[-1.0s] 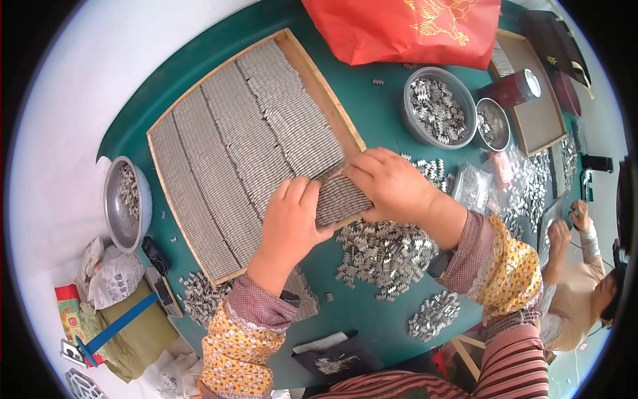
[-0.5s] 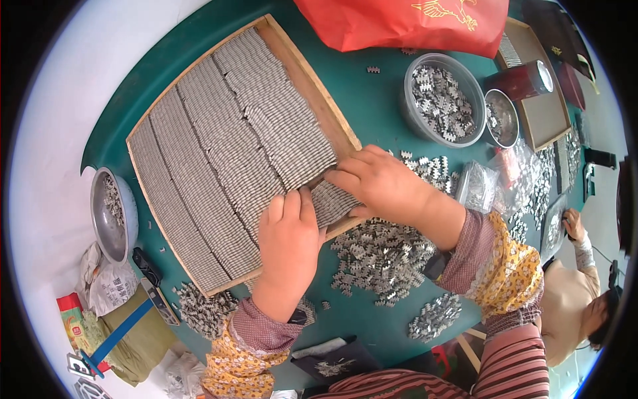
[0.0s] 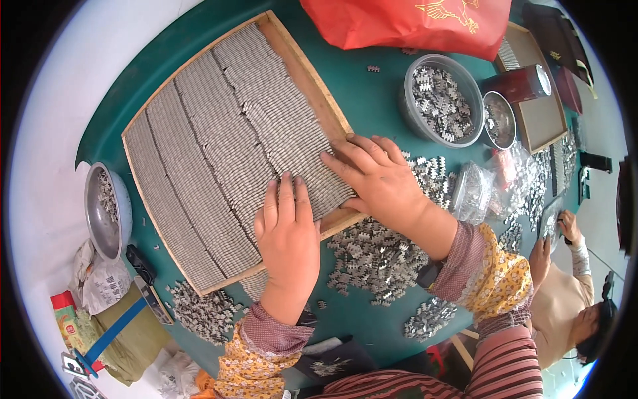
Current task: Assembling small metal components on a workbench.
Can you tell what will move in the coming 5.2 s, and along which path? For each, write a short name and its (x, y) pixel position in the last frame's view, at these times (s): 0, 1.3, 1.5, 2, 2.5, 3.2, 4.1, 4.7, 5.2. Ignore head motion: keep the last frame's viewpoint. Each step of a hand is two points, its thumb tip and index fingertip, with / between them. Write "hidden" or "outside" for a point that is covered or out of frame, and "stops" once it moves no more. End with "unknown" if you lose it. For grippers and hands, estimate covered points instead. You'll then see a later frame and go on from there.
long strip of assembled metal links: (256, 286) (256, 286) (256, 286) (256, 286) (256, 286) (256, 286) (256, 286) (256, 286) (255, 311)
left hand: (314, 224)/(300, 179) (318, 218)/(302, 167) unknown
right hand: (351, 208)/(325, 154) (352, 200)/(349, 156) (361, 198)/(353, 163) (363, 193)/(350, 167) (317, 190)/(330, 122) (294, 133)/(311, 97) (361, 205)/(358, 188) (340, 331)/(321, 326) (329, 322)/(312, 316)

